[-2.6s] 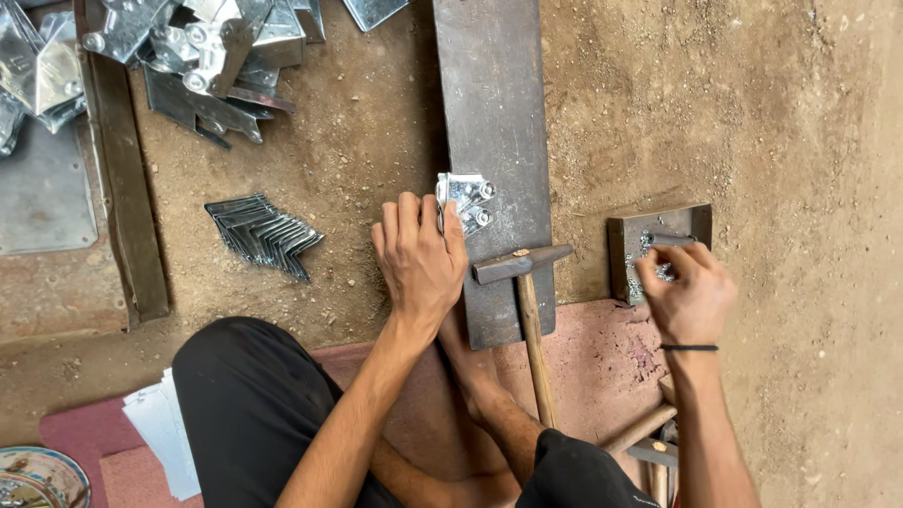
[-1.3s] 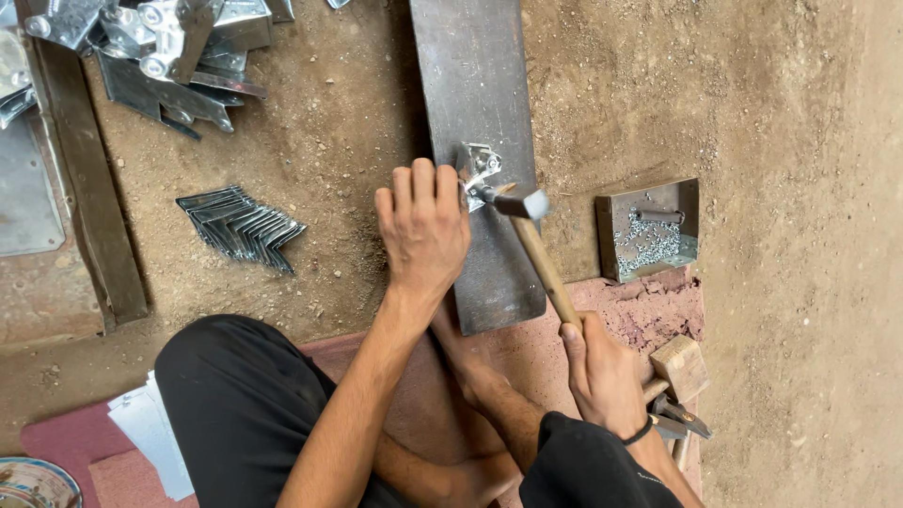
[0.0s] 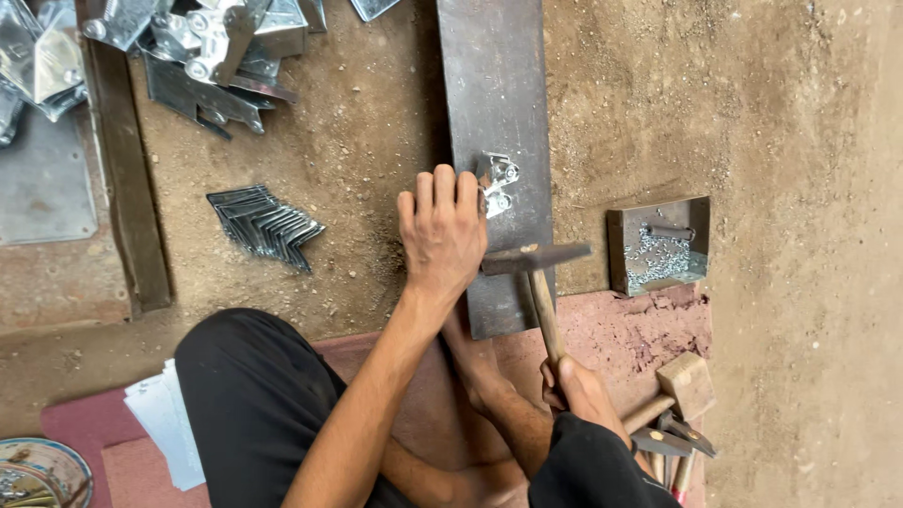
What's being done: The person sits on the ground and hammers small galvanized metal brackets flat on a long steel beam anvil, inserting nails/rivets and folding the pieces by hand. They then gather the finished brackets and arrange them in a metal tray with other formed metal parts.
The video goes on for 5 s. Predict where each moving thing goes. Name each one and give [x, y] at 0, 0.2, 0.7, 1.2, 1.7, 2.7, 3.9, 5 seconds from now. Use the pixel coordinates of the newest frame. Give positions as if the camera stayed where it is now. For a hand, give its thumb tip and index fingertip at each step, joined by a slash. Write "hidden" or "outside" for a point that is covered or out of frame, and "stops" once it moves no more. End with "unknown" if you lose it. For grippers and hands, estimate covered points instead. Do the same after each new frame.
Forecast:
wooden-handled cross-peen hammer: [539, 282] [561, 279] [561, 279] [575, 273] [588, 266] [553, 244] [562, 249] [539, 289]
shiny riveted metal bracket: [494, 185] [497, 186] [484, 198] [477, 213] [496, 215] [498, 216] [499, 214] [493, 193]
left hand: [477, 195]/[466, 193] [477, 199]/[465, 194] [470, 205]/[457, 210] [468, 215]/[456, 224] [484, 234]/[469, 225] [486, 238]/[471, 225] [487, 235]/[472, 222] [493, 188]/[461, 191]
right hand: [572, 355]/[553, 387] [632, 289]/[619, 293] [657, 263]/[659, 259] [518, 232]/[539, 201] [592, 348]/[585, 345] [590, 331]/[587, 335] [581, 331]/[580, 331] [667, 256]/[669, 248]

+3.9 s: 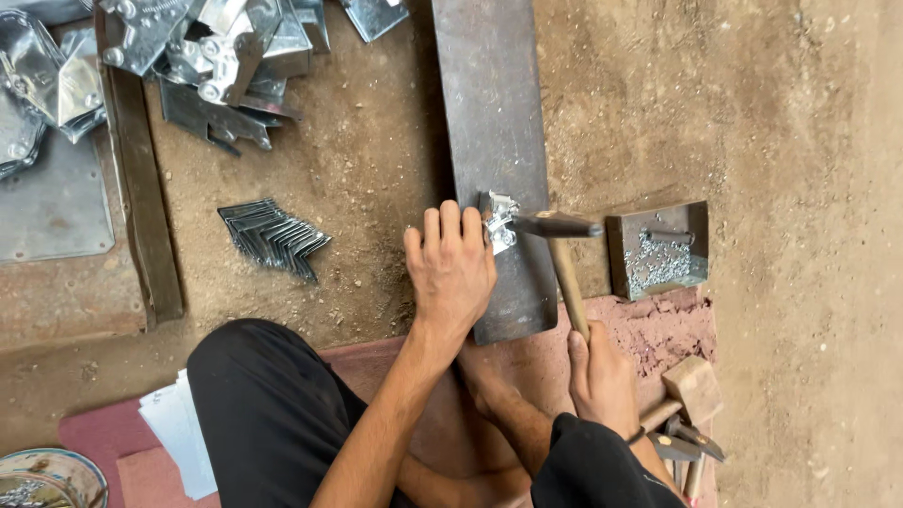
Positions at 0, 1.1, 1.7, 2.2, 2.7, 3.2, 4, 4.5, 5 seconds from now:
wooden-handled cross-peen hammer: [560, 254] [538, 293] [538, 293] [591, 323] [574, 288] [795, 387] [548, 303] stops
shiny riveted metal bracket: [498, 222] [492, 201] [495, 199] [501, 204] [502, 203] [502, 201] [481, 213] [482, 213] [494, 218]
left hand: [487, 242]/[472, 229] [492, 196]/[461, 200] [482, 194]/[468, 199] [490, 206]/[475, 205] [490, 217]/[477, 206] [483, 220]/[477, 203] [475, 215]/[450, 225] [469, 210]/[457, 221] [480, 209]/[468, 221]
right hand: [582, 334]/[581, 335] [666, 260]/[668, 253] [532, 278]/[563, 254] [598, 376]/[590, 375] [591, 364]/[588, 365] [670, 397]/[648, 387] [630, 265]/[640, 243] [641, 251]/[644, 241] [543, 304]/[565, 275]

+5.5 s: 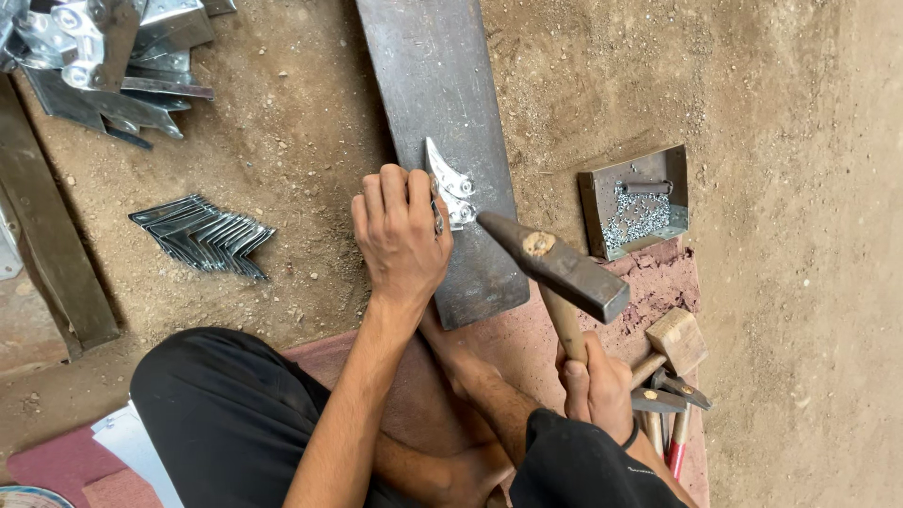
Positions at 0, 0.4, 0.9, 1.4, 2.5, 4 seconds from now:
wooden-handled cross-peen hammer: [557, 289] [613, 304] [687, 298] [532, 253] [526, 275] [489, 275]
left hand: [435, 191]/[424, 193] [437, 194]/[425, 193] [434, 196]/[424, 191] [437, 195]/[421, 186] [77, 198]/[78, 176] [172, 234]/[131, 196]
right hand: [564, 346]/[560, 346] [580, 334]/[570, 341] [604, 335]/[597, 342] [549, 319]/[547, 328] [377, 243]/[400, 249] [473, 311]/[492, 294]

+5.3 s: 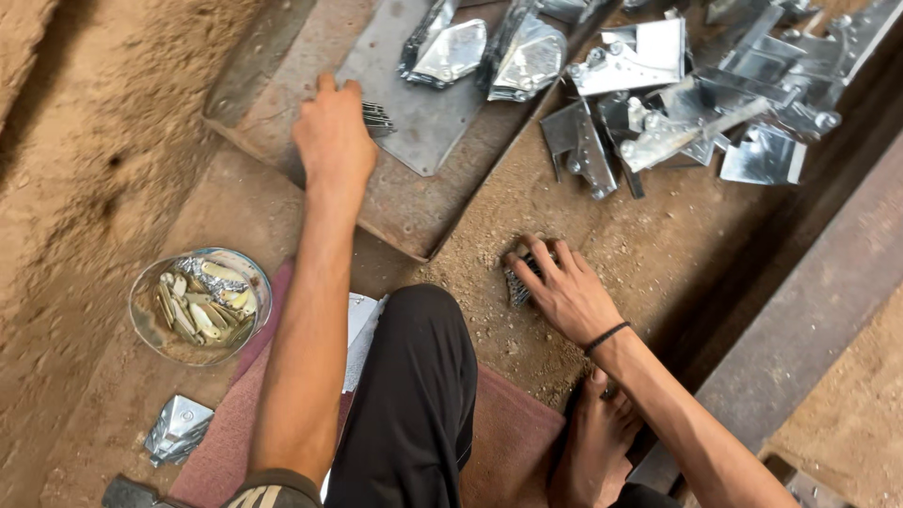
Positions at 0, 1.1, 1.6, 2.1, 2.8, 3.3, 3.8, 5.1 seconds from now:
stack of nested V-shaped metal pieces: [371, 119] [355, 120] [373, 136] [371, 143] [303, 90] [319, 92] [281, 95] [283, 91]
smaller stack of nested V-shaped metal pieces: [519, 278] [421, 176] hidden hidden hidden hidden hidden hidden
left hand: [356, 132]/[353, 91] [328, 312]/[306, 277] [346, 310]/[318, 285] [349, 308]/[320, 284] [350, 309]/[323, 287] [350, 310]/[324, 286] [349, 307]/[325, 283] [237, 127]/[204, 97]
right hand: [544, 282]/[514, 251] [445, 200]/[420, 133] [411, 171]/[370, 106] [417, 161]/[323, 133] [340, 25]/[261, 113] [340, 146]/[313, 48] [314, 135]/[250, 54] [299, 134]/[303, 43]

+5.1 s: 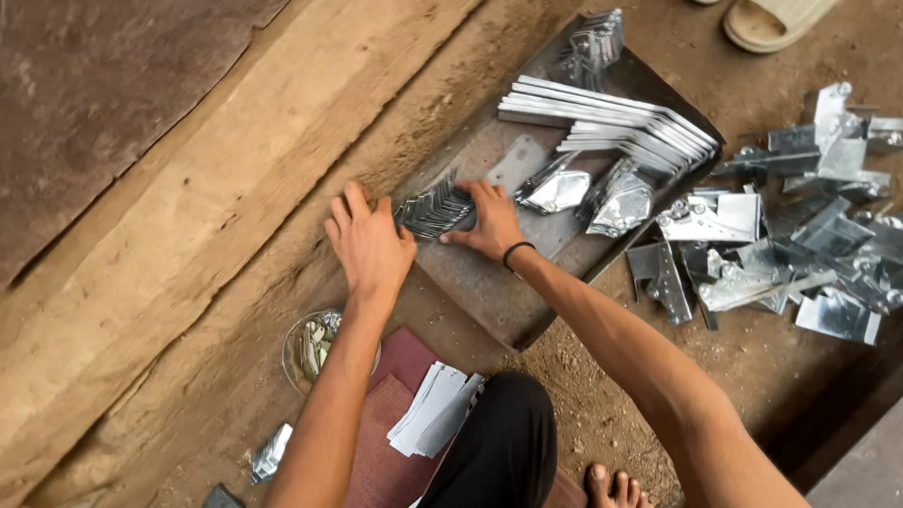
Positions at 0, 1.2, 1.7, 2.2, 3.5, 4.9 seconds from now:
stack of nested V-shaped metal pieces: [435, 210] [451, 199] [459, 194] [459, 198] [424, 223] [424, 223]
stack of flat pale metal strips: [433, 409] [433, 409] [433, 409] [433, 409] [446, 410] [597, 92]
left hand: [403, 235]/[388, 214] [446, 218]/[430, 195] [457, 203]/[443, 196] [454, 206]/[442, 198] [455, 426]/[437, 390] [590, 130]/[592, 93]
right hand: [438, 240]/[455, 179] [447, 204]/[454, 178] [464, 203]/[462, 188] [469, 211]/[462, 188] [550, 503]/[558, 503] [615, 478]/[623, 457]

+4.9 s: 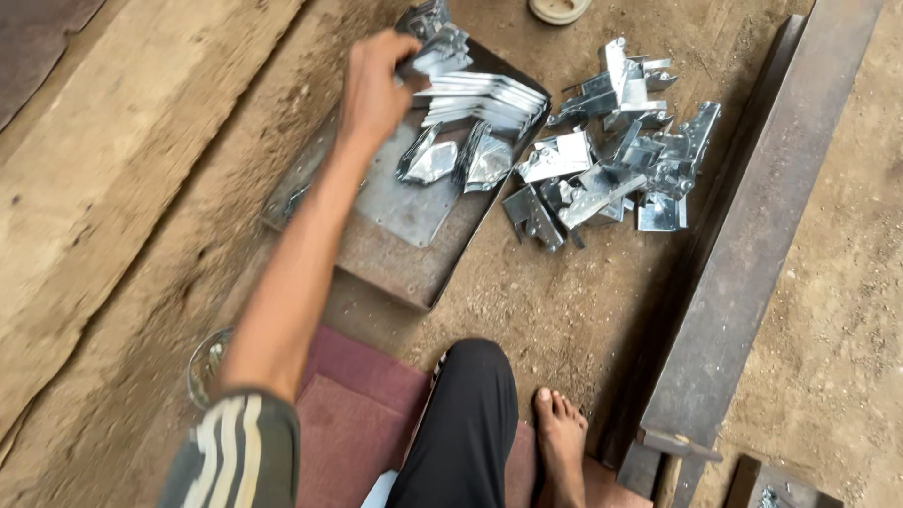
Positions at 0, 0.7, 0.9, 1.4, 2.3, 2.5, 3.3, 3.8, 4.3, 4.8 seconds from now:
stack of flat pale metal strips: [427, 56] [466, 62] [457, 61] [457, 61] [457, 61] [457, 61] [457, 61] [457, 61] hidden hidden
small stack of shiny triangular corner pieces: [202, 499] [202, 499] [202, 499] [202, 499] [202, 499] [202, 499] outside [204, 459] [403, 298] [374, 295]
left hand: [430, 88]/[421, 54] [456, 66]/[471, 42] [467, 72]/[476, 36] [264, 425]/[257, 422] outside outside outside [234, 420]/[199, 419] [404, 273]/[388, 257] [360, 256]/[367, 228]
right hand: [539, 397]/[543, 378] [535, 407]/[535, 376] [539, 404]/[538, 378] [536, 406]/[536, 426] [502, 450]/[502, 441] [504, 462]/[497, 453] outside/[554, 501] outside outside outside

